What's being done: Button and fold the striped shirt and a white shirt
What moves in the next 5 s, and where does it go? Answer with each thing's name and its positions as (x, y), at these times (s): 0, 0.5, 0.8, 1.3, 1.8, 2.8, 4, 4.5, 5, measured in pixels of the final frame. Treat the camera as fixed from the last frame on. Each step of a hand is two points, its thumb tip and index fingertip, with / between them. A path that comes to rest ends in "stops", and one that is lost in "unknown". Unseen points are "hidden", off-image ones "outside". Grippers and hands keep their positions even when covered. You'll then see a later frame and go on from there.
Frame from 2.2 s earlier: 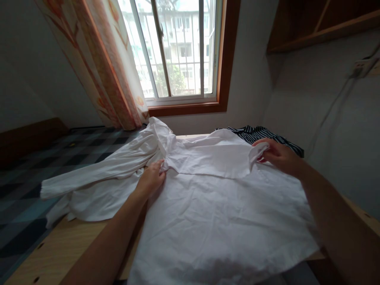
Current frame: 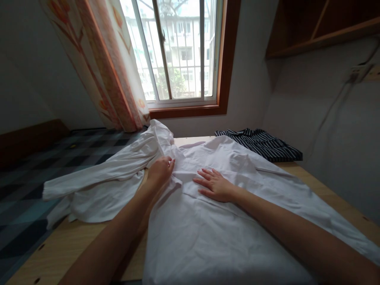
left hand: (174, 160)/(171, 164) (175, 154)/(171, 157) (176, 154)/(172, 154) (179, 160)/(180, 160) (179, 165)/(176, 158) (171, 161)/(175, 157) (176, 160)/(181, 153) (173, 184)/(165, 188) (172, 193)/(164, 198)
right hand: (199, 191)/(194, 181) (206, 163)/(203, 157) (209, 167)/(208, 161) (203, 169)/(203, 161) (204, 169)/(206, 165) (210, 167)/(213, 166) (213, 167)/(210, 167) stops

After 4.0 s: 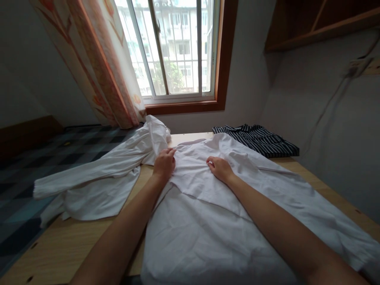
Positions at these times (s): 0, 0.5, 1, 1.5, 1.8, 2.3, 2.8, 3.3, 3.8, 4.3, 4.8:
left hand: (172, 157)/(177, 150) (169, 181)/(161, 185) (167, 190)/(160, 196) (176, 176)/(167, 193) (168, 159)/(165, 162) (172, 159)/(165, 163) (171, 158)/(166, 163) (169, 155)/(166, 158) (168, 157)/(164, 159) stops
right hand: (209, 163)/(207, 163) (209, 163)/(207, 163) (210, 162)/(207, 163) (210, 162)/(207, 162) (210, 162)/(207, 163) (208, 163)/(212, 166) (210, 164)/(213, 166) (209, 163)/(212, 165) (208, 164)/(212, 166) (208, 164)/(212, 166) (200, 171)/(196, 169)

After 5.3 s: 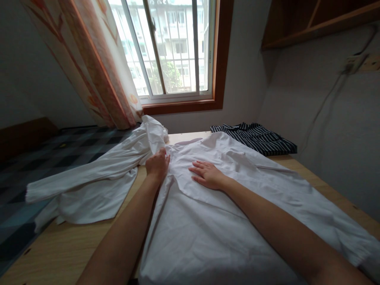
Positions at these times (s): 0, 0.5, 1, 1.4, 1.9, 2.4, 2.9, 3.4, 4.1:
left hand: (169, 156)/(165, 154) (187, 167)/(191, 162) (185, 164)/(181, 158) (182, 162)/(176, 156) (181, 158)/(174, 153) (180, 154)/(173, 152) (172, 152)/(173, 147) (180, 174)/(178, 166) (188, 179)/(180, 165)

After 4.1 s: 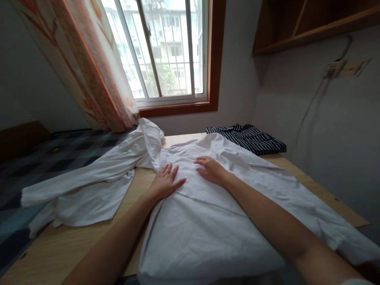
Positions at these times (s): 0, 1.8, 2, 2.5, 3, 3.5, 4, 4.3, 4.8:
left hand: (184, 179)/(177, 166) (173, 175)/(176, 164) (171, 165)/(173, 160) (176, 172)/(180, 159) (170, 167)/(169, 149) (172, 183)/(176, 175) (134, 257)/(125, 271) (165, 241)/(169, 243) (203, 152)/(200, 150)
right hand: (197, 168)/(193, 163) (224, 188)/(211, 192) (236, 166)/(225, 158) (231, 162)/(228, 156) (234, 161)/(231, 157) (236, 161)/(233, 160) (236, 162)/(232, 160) (236, 161)/(231, 158) (231, 157)/(233, 162)

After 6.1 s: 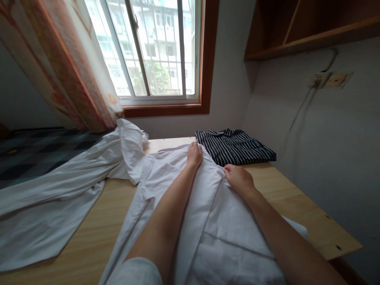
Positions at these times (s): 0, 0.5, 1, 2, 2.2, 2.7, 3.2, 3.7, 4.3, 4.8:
left hand: (199, 147)/(197, 140) (215, 158)/(213, 153) (215, 157)/(207, 149) (183, 164)/(182, 158) (185, 164)/(183, 158) (179, 163)/(179, 157) (178, 163)/(173, 156) (173, 161)/(167, 156) (171, 160)/(162, 155) (171, 159)/(164, 153)
right hand: (226, 169)/(224, 172) (224, 170)/(223, 173) (223, 171)/(222, 174) (225, 173)/(222, 170) (218, 167)/(212, 157) (182, 166)/(182, 161) (180, 158)/(182, 154) (179, 157)/(185, 151) (176, 158)/(185, 149) (177, 160)/(175, 154)

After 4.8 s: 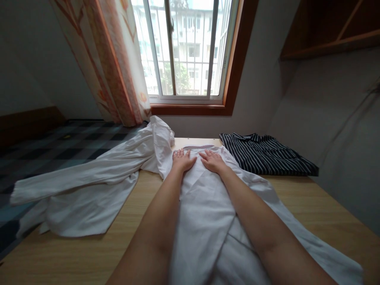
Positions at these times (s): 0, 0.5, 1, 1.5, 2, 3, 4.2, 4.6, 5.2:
white button-up shirt: (216, 216) (214, 213) (210, 211) (212, 207) (210, 204) (209, 201) (211, 202) (211, 206) (214, 209)
left hand: (196, 157)/(188, 150) (186, 152)/(184, 145) (188, 169)/(183, 163) (185, 163)/(182, 154) (191, 182)/(189, 172) (174, 152)/(177, 144) (150, 224)/(157, 206) (144, 247)/(148, 220) (147, 266)/(155, 236)
right hand: (201, 159)/(199, 153) (199, 156)/(197, 151) (206, 173)/(204, 167) (201, 174)/(202, 164) (201, 170)/(202, 161) unknown

